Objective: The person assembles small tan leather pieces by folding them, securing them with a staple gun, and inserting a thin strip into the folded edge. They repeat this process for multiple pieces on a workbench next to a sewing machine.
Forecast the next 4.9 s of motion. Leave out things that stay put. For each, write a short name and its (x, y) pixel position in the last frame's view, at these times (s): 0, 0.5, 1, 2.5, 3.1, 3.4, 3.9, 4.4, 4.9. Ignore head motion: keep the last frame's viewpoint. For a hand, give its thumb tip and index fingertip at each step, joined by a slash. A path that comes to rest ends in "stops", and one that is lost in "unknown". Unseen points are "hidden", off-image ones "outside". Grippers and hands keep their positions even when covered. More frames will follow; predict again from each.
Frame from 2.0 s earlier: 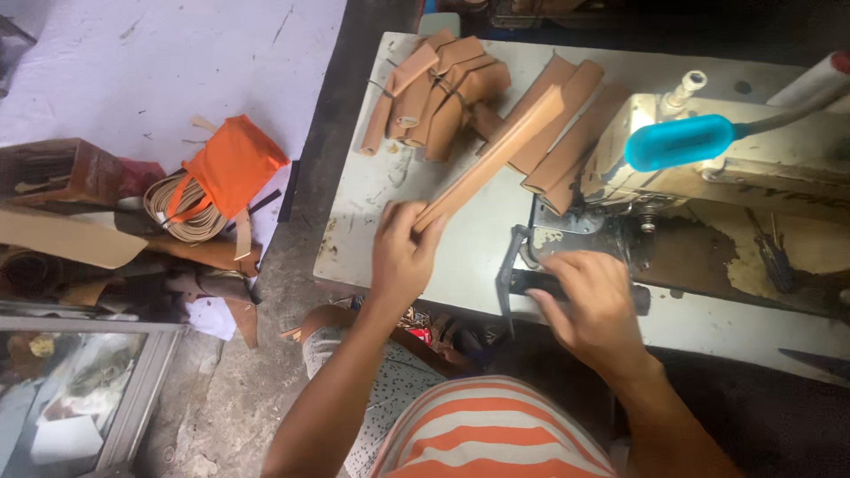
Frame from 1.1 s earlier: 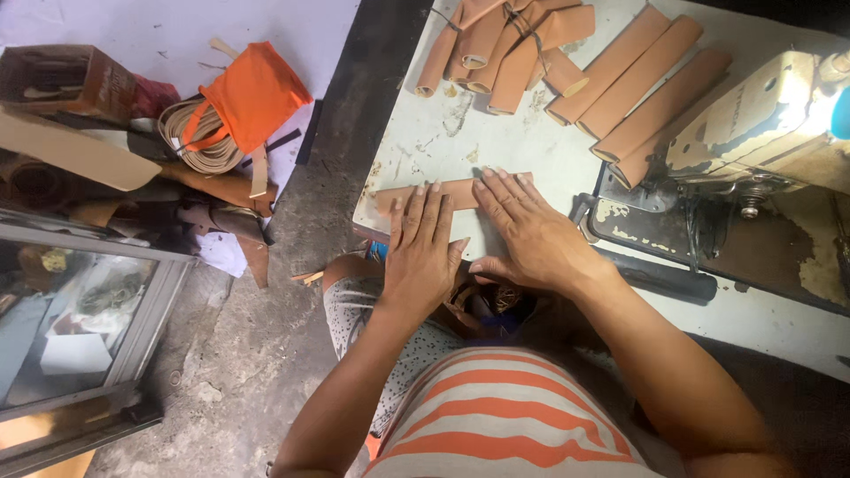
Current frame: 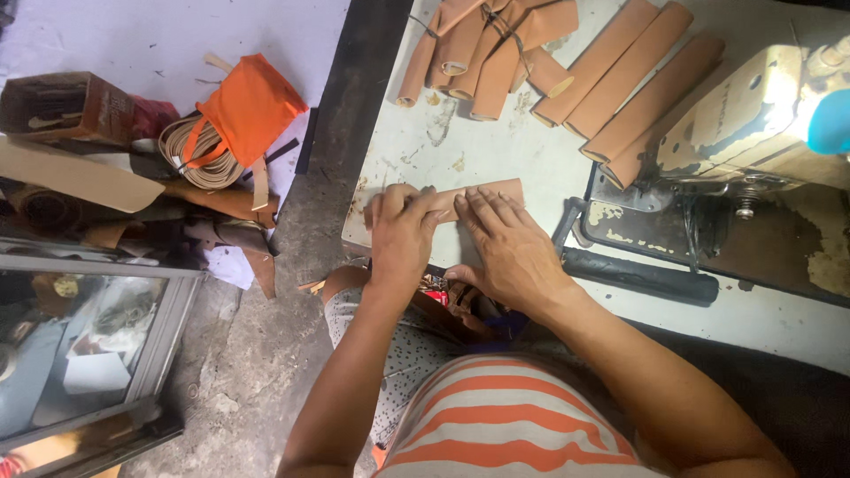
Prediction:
folded tan leather piece: (448, 203) (448, 204) (450, 205) (455, 206) (460, 206) (464, 214) (457, 214) stops
left hand: (442, 213)/(435, 196) (443, 204)/(440, 203) (441, 212)/(435, 207) (442, 205)/(440, 212) (454, 222)/(449, 219) (458, 223)/(453, 228) (454, 212)/(442, 216) (452, 222)/(442, 226) (459, 236)/(444, 224)
right hand: (442, 279)/(459, 202) (447, 276)/(461, 201) (446, 277)/(460, 204) (447, 275)/(460, 201) (456, 269)/(463, 201) (469, 262)/(457, 196) (457, 267)/(459, 195) (458, 284)/(464, 200) (464, 289)/(459, 204)

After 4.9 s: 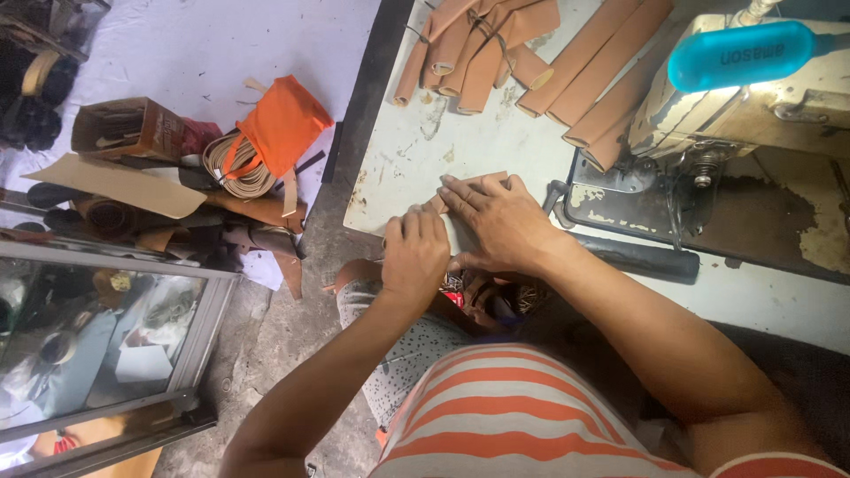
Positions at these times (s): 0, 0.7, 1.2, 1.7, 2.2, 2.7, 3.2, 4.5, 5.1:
folded tan leather piece: (440, 203) (441, 187) (424, 241) (437, 225) (421, 246) (421, 233) (429, 232) (439, 201) (440, 203)
left hand: (444, 221)/(430, 210) (434, 255)/(426, 226) (350, 234)/(353, 198) (435, 237)/(436, 235) (419, 257)/(418, 258) (421, 240)/(427, 236) (423, 236)/(425, 240) (441, 230)/(438, 202) (444, 223)/(434, 195)
right hand: (446, 268)/(443, 191) (439, 204)/(437, 188) (434, 236)/(445, 231) (431, 246)/(430, 245) (440, 251)/(427, 219) (440, 242)/(435, 240) (449, 241)/(439, 237) (435, 253)/(439, 197) (437, 284)/(453, 194)

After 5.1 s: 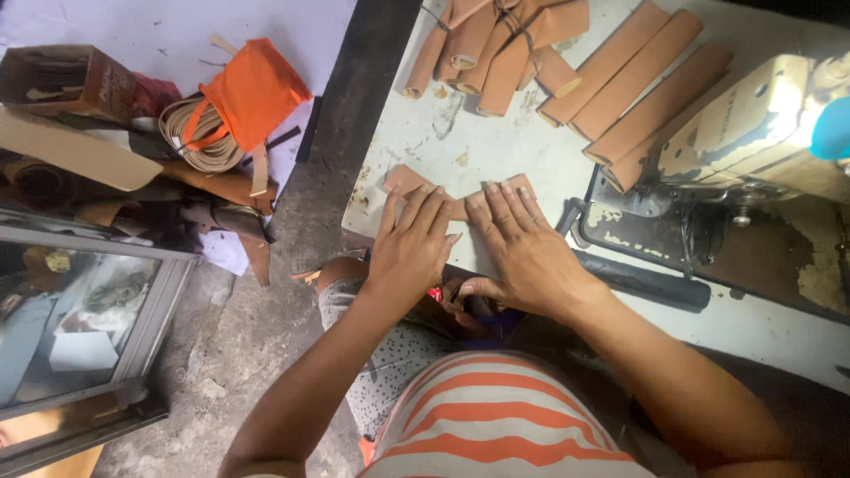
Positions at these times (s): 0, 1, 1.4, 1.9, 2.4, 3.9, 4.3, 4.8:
folded tan leather piece: (457, 208) (462, 197) (478, 196) (477, 202) (475, 205) (471, 208) stops
black-handled hammer: (624, 278) (612, 273) (596, 243) (559, 251) (573, 252) (624, 263) stops
left hand: (459, 230)/(450, 198) (459, 229)/(468, 201) (488, 217)/(469, 211) (496, 247)/(489, 206) (493, 256)/(468, 162) (442, 238)/(460, 194) (442, 232)/(461, 199) (444, 250)/(459, 207)
right hand: (450, 296)/(470, 199) (607, 304)/(635, 258) (597, 275)/(613, 263) (558, 273)/(569, 263) (556, 276)/(573, 266) (467, 263)/(481, 203) (460, 255)/(471, 197) (473, 261)/(484, 200)

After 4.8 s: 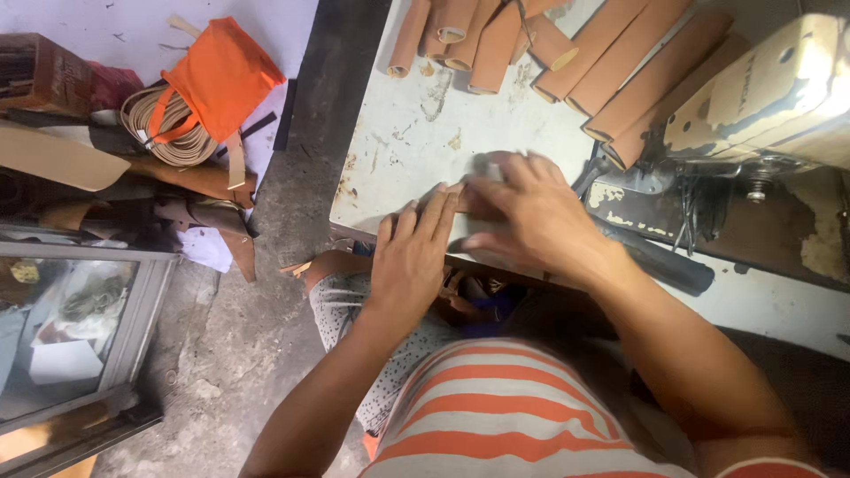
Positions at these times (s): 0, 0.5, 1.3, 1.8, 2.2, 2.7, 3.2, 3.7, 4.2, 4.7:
folded tan leather piece: (464, 198) (458, 201) (453, 194) (454, 198) (440, 198) (480, 193) (468, 184) stops
black-handled hammer: (635, 252) (577, 219) (531, 194) (538, 205) (490, 229) (554, 216) (557, 197) (516, 197) (534, 172) (518, 179)
left hand: (439, 241)/(453, 195) (422, 239)/(450, 189) (416, 228)/(424, 179) (433, 240)/(428, 216) (424, 249)/(418, 227) (443, 207)/(463, 194) (524, 278)/(492, 189) (520, 291)/(493, 197) (469, 266)/(495, 194) (466, 268)/(487, 205)
right hand: (471, 252)/(479, 186) (569, 246)/(591, 219) (520, 216)/(535, 219) (525, 231)/(539, 228) (510, 240)/(529, 243) (559, 236)/(573, 232) (560, 217)/(580, 223) (539, 214)/(552, 170) (516, 202)/(530, 177) (511, 214)/(532, 200)

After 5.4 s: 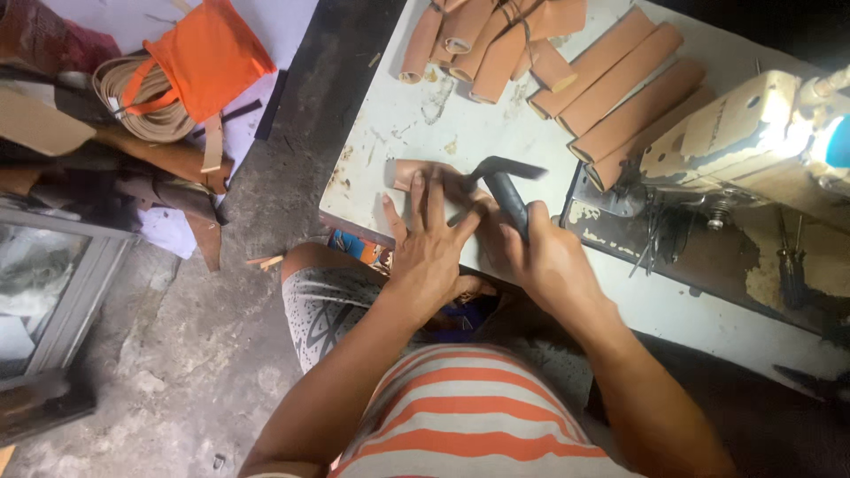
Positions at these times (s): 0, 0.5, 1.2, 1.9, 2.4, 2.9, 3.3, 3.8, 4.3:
folded tan leather piece: (460, 187) (458, 187) (463, 183) (464, 198) (460, 203) (462, 205) (504, 289) (561, 327) (499, 275)
black-handled hammer: (511, 206) (499, 197) (519, 198) (530, 215) (507, 229) (564, 258) (579, 268) stops
left hand: (473, 287)/(483, 212) (464, 285)/(481, 212) (477, 287)/(479, 210) (477, 292)/(456, 194) (473, 287)/(457, 187) (447, 217)/(444, 183) (466, 278)/(463, 274) (538, 323)/(527, 325) (479, 280)/(470, 287)
right hand: (510, 236)/(530, 231) (507, 216)/(527, 215) (514, 234)/(536, 229) (522, 249)/(545, 246) (511, 255)/(534, 248) (572, 277)/(590, 251) (568, 332)/(557, 250) (605, 345)/(588, 343) (708, 261)/(699, 246)

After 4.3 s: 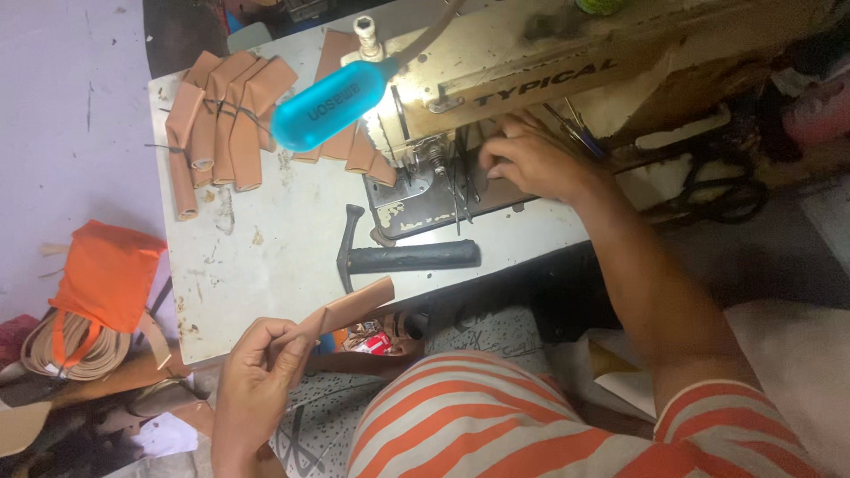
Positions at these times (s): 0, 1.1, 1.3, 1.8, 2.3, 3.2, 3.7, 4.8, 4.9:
folded tan leather piece: (323, 320) (244, 300) (256, 296) (239, 303) (301, 345) (252, 282) (272, 327) (264, 326) (265, 325)
thin black strip: hidden (224, 311) (249, 299) (252, 321) (284, 325) (268, 311) (263, 313) (245, 297) (245, 293)
left hand: (303, 338)/(303, 347) (252, 331)/(250, 298) (256, 327)/(257, 292) (215, 309)/(242, 316) (250, 324)/(281, 340) (213, 293)/(236, 298) (259, 313)/(276, 324) (237, 302)/(237, 304) (241, 300)/(239, 303)
right hand: (492, 179)/(482, 172) (227, 325)/(244, 326) (251, 310)/(269, 303) (270, 328)/(270, 324) (283, 308)/(296, 315) (287, 330)/(289, 329) (265, 301)/(274, 293) (261, 293)/(264, 292) (263, 291)/(265, 291)

